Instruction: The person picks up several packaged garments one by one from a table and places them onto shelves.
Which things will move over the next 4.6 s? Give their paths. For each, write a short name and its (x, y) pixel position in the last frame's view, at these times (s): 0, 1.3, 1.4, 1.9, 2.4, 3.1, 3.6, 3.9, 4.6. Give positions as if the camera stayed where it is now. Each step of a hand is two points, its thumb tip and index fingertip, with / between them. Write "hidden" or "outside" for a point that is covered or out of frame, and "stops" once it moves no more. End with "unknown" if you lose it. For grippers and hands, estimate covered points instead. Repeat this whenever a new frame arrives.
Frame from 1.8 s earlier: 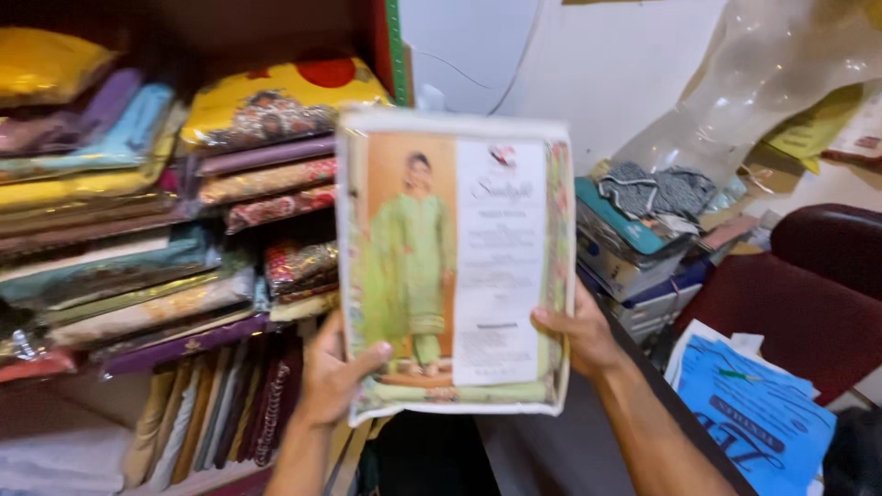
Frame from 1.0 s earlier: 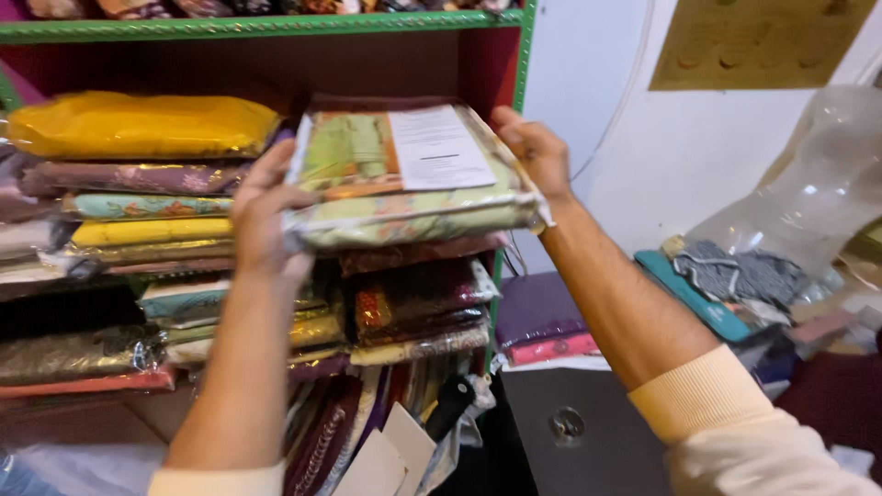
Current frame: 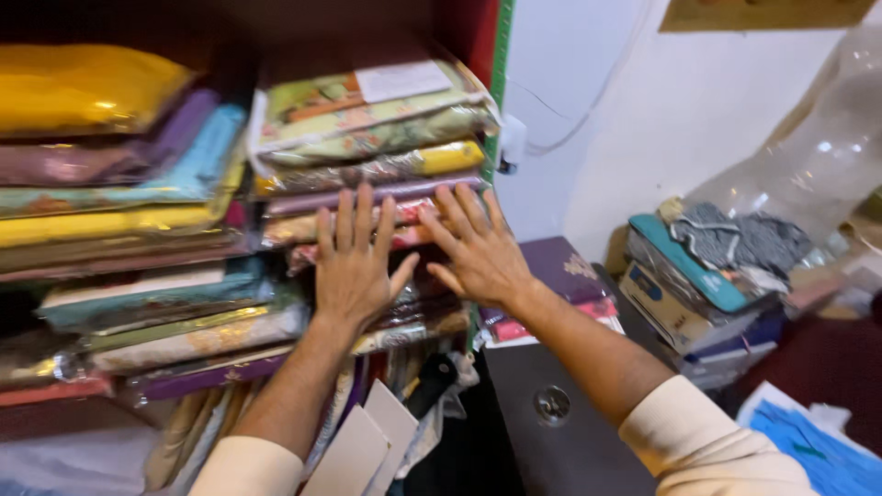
dark purple embroidered garment packet: (551, 276) (586, 357) (607, 370) (647, 469) outside (552, 390) (377, 151) (372, 79) (361, 104)
left hand: (420, 252)/(396, 197) (603, 453)/(600, 456) (575, 431)/(566, 445) (603, 377)/(587, 381) (610, 438)/(623, 423) (514, 337)/(483, 315) (173, 93)/(237, 95) (292, 132)/(266, 83) (496, 314)/(502, 274)
right hand: (427, 265)/(418, 213) (623, 345)/(625, 347) (641, 363)/(644, 358) (752, 412)/(748, 424) (797, 478)/(770, 469) (680, 488)/(657, 438) (533, 141)/(518, 158) (425, 89)/(473, 44) (533, 300)/(525, 273)

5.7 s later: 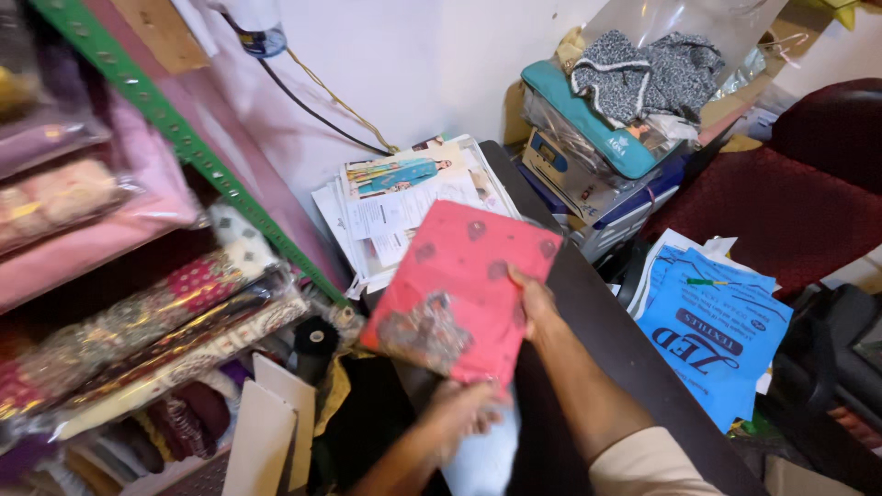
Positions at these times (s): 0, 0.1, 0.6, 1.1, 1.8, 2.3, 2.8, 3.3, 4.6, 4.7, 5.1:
pink patterned garment packet: (462, 292) (468, 313) (508, 423) (527, 470) (527, 485) (346, 490) outside hidden outside outside hidden
left hand: (495, 379)/(501, 389) (499, 415)/(496, 426) (454, 379)/(430, 357) (431, 394)/(411, 386) outside/(472, 464) outside unknown
right hand: (509, 268)/(504, 270) (515, 283)/(521, 277) (569, 417)/(585, 373) (650, 415)/(678, 390) (667, 403)/(643, 404) outside unknown

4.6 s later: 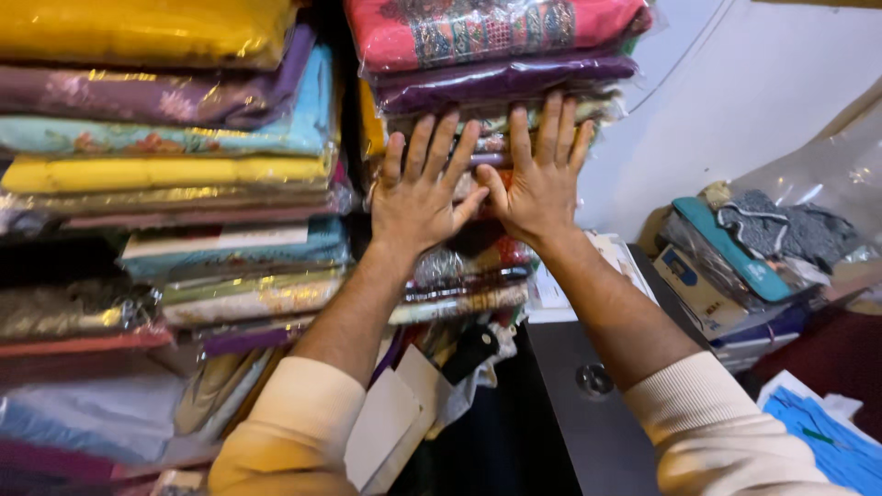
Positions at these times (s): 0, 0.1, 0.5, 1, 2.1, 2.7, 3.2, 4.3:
left hand: (486, 182)/(476, 123) (484, 201)/(477, 142) (447, 383)/(426, 329) outside outside outside outside outside
right hand: (481, 164)/(516, 106) (481, 185)/(519, 127) (497, 385)/(491, 325) outside outside outside outside outside

